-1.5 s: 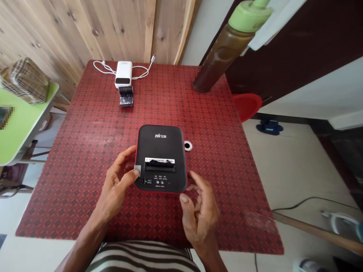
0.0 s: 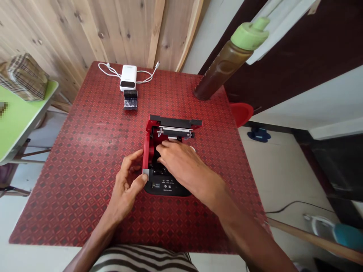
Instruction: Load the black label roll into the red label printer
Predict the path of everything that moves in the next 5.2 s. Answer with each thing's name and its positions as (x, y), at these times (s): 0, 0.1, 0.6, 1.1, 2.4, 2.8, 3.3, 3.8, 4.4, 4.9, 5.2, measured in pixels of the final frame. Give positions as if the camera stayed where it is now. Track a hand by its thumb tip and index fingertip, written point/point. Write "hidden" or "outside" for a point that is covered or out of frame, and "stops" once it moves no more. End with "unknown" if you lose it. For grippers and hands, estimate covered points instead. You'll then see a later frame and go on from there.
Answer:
black label roll with white ends: (159, 156) (158, 155) (166, 154) (206, 187) (192, 192) stops
black label roll with white ends: (193, 149) (193, 149) (193, 149) (193, 149) (236, 161) (185, 168) (163, 154) (163, 154) (162, 155) (162, 156) (164, 159)
left hand: (147, 170)/(144, 152) (147, 170)/(145, 152) (148, 170)/(145, 152) (144, 170)/(142, 151) (146, 171)/(144, 150) (147, 171)/(145, 153) (147, 171)/(145, 153) (147, 171)/(145, 153) (147, 171)/(145, 153) (147, 171)/(145, 153) (140, 155)/(139, 142)
right hand: (161, 153)/(157, 156) (161, 152)/(156, 154) (171, 155)/(165, 157) (198, 183)/(207, 183) (216, 163)/(220, 153) (186, 179)/(178, 162) (169, 156)/(163, 157) (167, 156)/(161, 155) (174, 151)/(159, 151) (169, 163)/(163, 170) (178, 181)/(166, 180)

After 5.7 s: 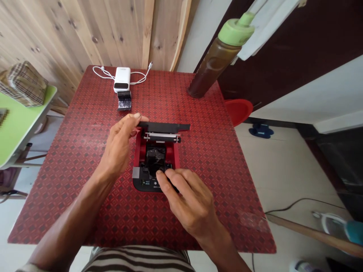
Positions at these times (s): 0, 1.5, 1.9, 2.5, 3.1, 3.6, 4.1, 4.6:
black label roll with white ends: (155, 156) hidden hidden (155, 152) (153, 151) (151, 154) (153, 150) (219, 133)
left hand: (143, 114)/(147, 123) (135, 167)/(135, 151) (137, 166)/(136, 151) (138, 165)/(138, 149) (136, 167)/(137, 149) (137, 166)/(137, 150) (137, 167)/(137, 150) (133, 166)/(135, 150)
right hand: (168, 179)/(156, 175) (184, 185)/(188, 169) (180, 188)/(184, 172) (179, 188)/(184, 172) (157, 150)/(152, 153) (156, 144)/(148, 142) (158, 152)/(154, 152) (207, 134)/(216, 135)

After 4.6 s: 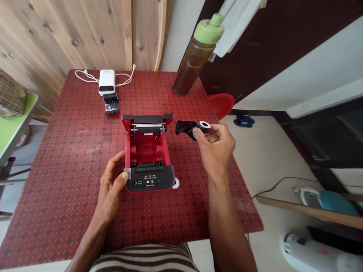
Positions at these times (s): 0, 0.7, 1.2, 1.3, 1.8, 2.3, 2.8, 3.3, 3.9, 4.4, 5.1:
black label roll with white ends: (176, 183) (176, 183) (177, 183) (179, 183) (170, 179) (140, 150) (136, 149) (138, 154) (137, 152) (144, 152) (147, 151)
black label roll with white ends: (203, 128) (170, 141) stops
left hand: (125, 169)/(125, 152) (125, 169)/(126, 152) (125, 169)/(126, 152) (125, 169)/(126, 152) (128, 169)/(127, 153) (128, 169)/(128, 154) (128, 169)/(128, 154) (128, 169)/(128, 154) (128, 169)/(128, 154) (123, 167)/(122, 153) (138, 152)/(142, 149)
right hand: (193, 129)/(201, 130) (170, 151)/(171, 140) (171, 186)/(171, 179) (174, 184)/(174, 177) (182, 186)/(165, 169) (152, 151)/(146, 154) (152, 150)/(143, 151) (146, 149)/(145, 156) (147, 167)/(144, 177) (155, 161)/(152, 175) (155, 155)/(153, 168)

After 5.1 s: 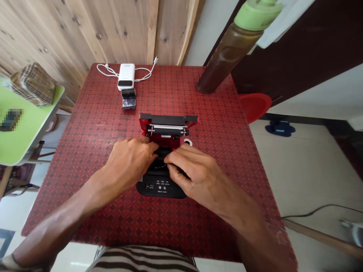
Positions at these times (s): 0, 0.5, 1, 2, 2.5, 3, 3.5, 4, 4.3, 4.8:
left hand: (151, 152)/(155, 149) (151, 148)/(151, 152) (149, 149)/(149, 153) (152, 153)/(141, 131) (152, 158)/(147, 140) (142, 170)/(140, 148) stops
right hand: (170, 160)/(166, 173) (172, 164)/(163, 170) (166, 167)/(159, 174) (174, 181)/(163, 180) (167, 179)/(164, 170) (191, 190)/(193, 174) (171, 195)/(172, 174) (172, 197)/(174, 174) (182, 167)/(173, 162) (158, 151)/(154, 152)

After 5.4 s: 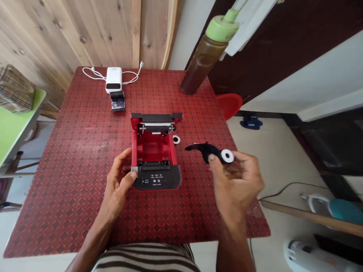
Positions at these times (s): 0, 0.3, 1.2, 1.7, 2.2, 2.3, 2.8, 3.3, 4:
black label roll with white ends: (225, 157) (183, 173) (183, 176) (183, 176) hidden hidden hidden hidden hidden
black label roll with white ends: (176, 141) (176, 141) (177, 141) (218, 143) (159, 154) (151, 154) (150, 148) (151, 151) (151, 152)
right hand: (209, 154)/(221, 155) (179, 174)/(181, 171) (171, 146)/(173, 139) (208, 151)/(207, 141) (161, 163)/(161, 151) (157, 159)/(154, 152) (157, 152)/(153, 151) (157, 149)/(154, 153) (160, 156)/(157, 169)

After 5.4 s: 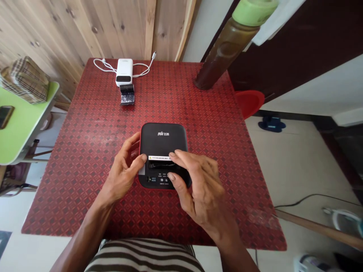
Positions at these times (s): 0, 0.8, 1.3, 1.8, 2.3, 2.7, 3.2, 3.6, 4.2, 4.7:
black label roll with white ends: hidden hidden (162, 147) (162, 147) (158, 148) (157, 147) (229, 120) (187, 135) (186, 140) (186, 140)
left hand: (149, 152)/(145, 134) (143, 164)/(140, 145) (144, 164)/(141, 144) (144, 165)/(142, 145) (144, 165)/(142, 146) (143, 165)/(142, 146) (143, 164)/(141, 145) stops
right hand: (174, 171)/(170, 155) (178, 190)/(198, 170) (176, 189)/(200, 170) (181, 145)/(169, 143) (162, 150)/(158, 149) (161, 147)/(158, 148) (215, 122)/(225, 124) (179, 137)/(183, 138) (199, 159)/(194, 153) (189, 177)/(191, 170)

